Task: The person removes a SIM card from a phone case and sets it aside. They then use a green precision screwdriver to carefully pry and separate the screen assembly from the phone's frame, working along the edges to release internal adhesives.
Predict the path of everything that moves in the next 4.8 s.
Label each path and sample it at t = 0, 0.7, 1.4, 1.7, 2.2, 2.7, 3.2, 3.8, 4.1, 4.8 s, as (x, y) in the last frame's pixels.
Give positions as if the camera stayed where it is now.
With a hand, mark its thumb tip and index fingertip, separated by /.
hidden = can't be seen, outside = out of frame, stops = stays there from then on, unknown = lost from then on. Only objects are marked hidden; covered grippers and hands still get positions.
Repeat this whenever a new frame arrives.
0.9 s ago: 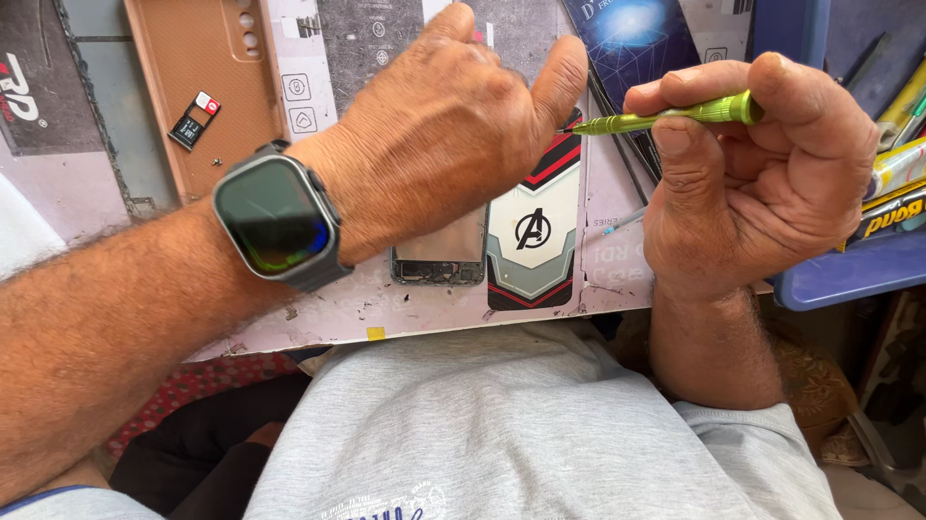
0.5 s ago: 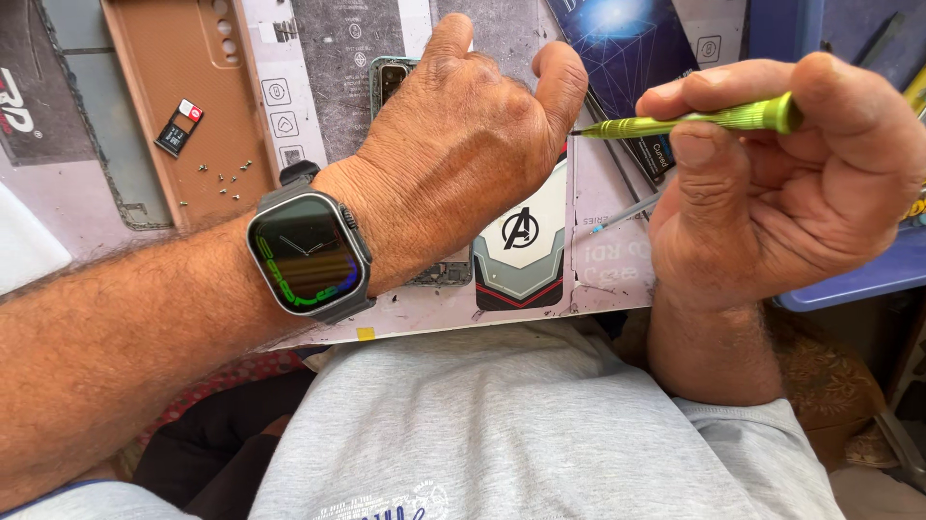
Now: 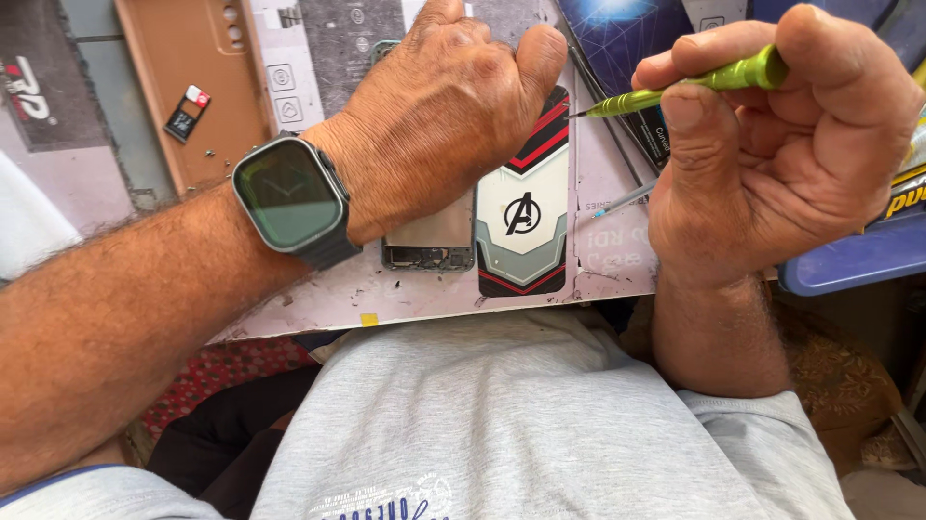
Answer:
green precision screwdriver: (680, 91) (623, 68) (573, 22) (571, 16) (535, 18) (551, 26) (553, 20) (555, 18) (550, 24) (570, 18)
left hand: (520, 81)/(516, 72) (419, 136)/(407, 119) (411, 184)/(381, 121) (407, 181)/(379, 118) (412, 181)/(384, 112) (416, 187)/(385, 126) (420, 186)/(386, 136) (419, 185)/(383, 135) (419, 184)/(383, 136) (418, 188)/(377, 141)
right hand: (680, 88)/(805, 25) (628, 64)/(724, 3) (586, 22)/outside (583, 15)/outside (537, 26)/outside (545, 53)/(561, 4) (547, 48)/outside (555, 30)/outside (546, 45)/outside (563, 46)/outside

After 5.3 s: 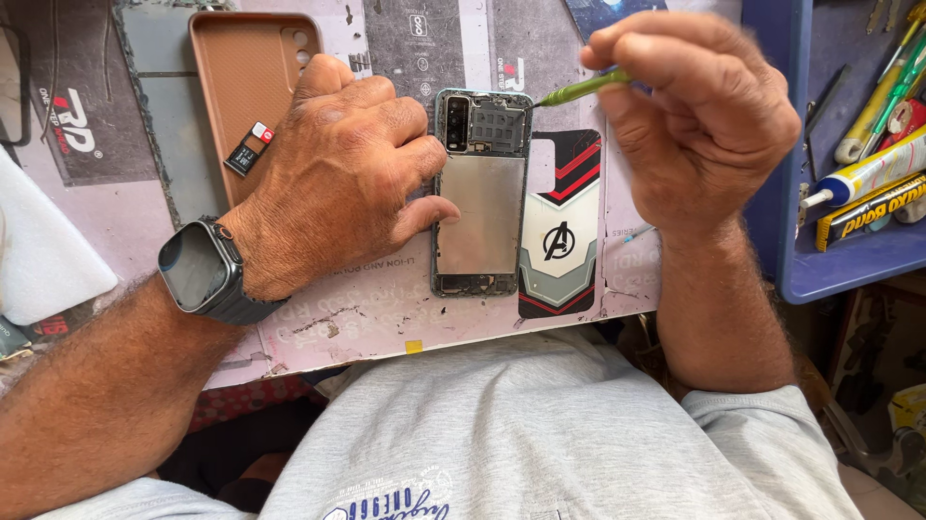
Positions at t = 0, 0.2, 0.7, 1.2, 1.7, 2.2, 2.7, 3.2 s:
green precision screwdriver: (609, 78) (609, 75) (593, 88) (582, 103) (577, 106) (585, 97) (689, 65) (672, 80)
left hand: (450, 223)/(422, 176) (449, 223)/(423, 172) (448, 218)/(421, 170) (463, 103)/(505, 50) (478, 99)/(513, 69) (487, 104)/(535, 42) (408, 121)/(419, 86) (326, 144)/(339, 115)
right hand: (602, 89)/(626, 55) (598, 93)/(624, 52) (576, 111)/(604, 61) (551, 111)/(584, 72) (555, 103)/(573, 75) (595, 89)/(635, 43) (711, 53)/(738, 36) (714, 73)/(715, 55)

